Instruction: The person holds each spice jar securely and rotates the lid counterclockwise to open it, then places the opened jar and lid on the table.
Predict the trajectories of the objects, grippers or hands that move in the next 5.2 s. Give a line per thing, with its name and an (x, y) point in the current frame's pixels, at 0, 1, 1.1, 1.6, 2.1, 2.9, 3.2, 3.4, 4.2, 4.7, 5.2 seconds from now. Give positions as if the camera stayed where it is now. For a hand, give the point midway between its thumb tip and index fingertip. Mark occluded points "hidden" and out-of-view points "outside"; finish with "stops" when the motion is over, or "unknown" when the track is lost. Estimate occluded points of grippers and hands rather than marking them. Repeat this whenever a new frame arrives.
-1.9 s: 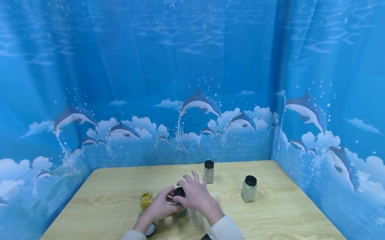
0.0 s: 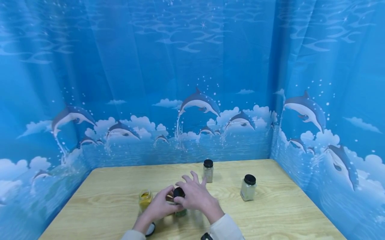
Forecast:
black jar lid: (179, 193) (179, 193) (179, 193) (179, 192) (179, 192) (179, 193) (179, 193) (179, 193) (179, 189) (183, 186) (191, 186)
right hand: (174, 193) (176, 194) (176, 194) (174, 192) (176, 195) (175, 195) (176, 195) (176, 195) (176, 190) (177, 187) (186, 189)

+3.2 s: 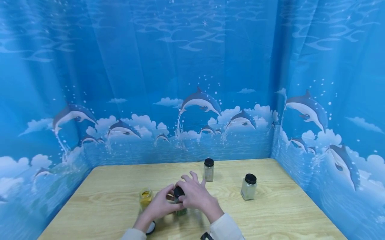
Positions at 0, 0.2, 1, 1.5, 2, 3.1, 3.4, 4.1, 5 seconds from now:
glass jar of green herbs: (180, 203) (180, 203) (180, 202) (180, 201) (180, 199) (179, 197) stops
black jar lid: (179, 192) (179, 192) (180, 187) (184, 185) (191, 185) (188, 212) (187, 219) (186, 225) (183, 228)
right hand: (176, 194) (176, 194) (177, 189) (178, 185) (187, 188) (186, 215) (184, 221) (186, 228) (183, 233)

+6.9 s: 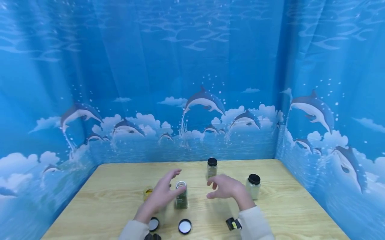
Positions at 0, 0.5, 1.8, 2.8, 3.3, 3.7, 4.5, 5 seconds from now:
glass jar of beige spice: (212, 171) (212, 171) (212, 171) (215, 175) (217, 182) (216, 188) (214, 197) (214, 199)
black jar lid: (212, 161) (212, 161) (212, 162) (215, 166) (217, 172) (216, 178) (214, 187) (213, 188)
left hand: (184, 177) (202, 166) (210, 167) (215, 175) (217, 183) (216, 189) (213, 198) (212, 197)
right hand: (206, 193) (220, 178) (223, 174) (224, 175) (224, 176) (223, 178) (220, 183) (220, 183)

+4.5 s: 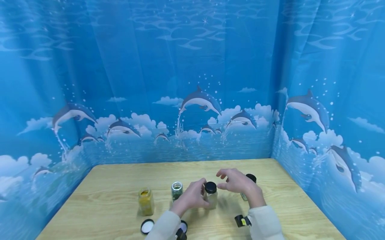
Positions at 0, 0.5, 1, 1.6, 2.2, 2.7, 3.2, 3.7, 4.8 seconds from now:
right hand: (216, 183) (216, 184) (214, 185) (208, 188) (206, 191) (206, 193) stops

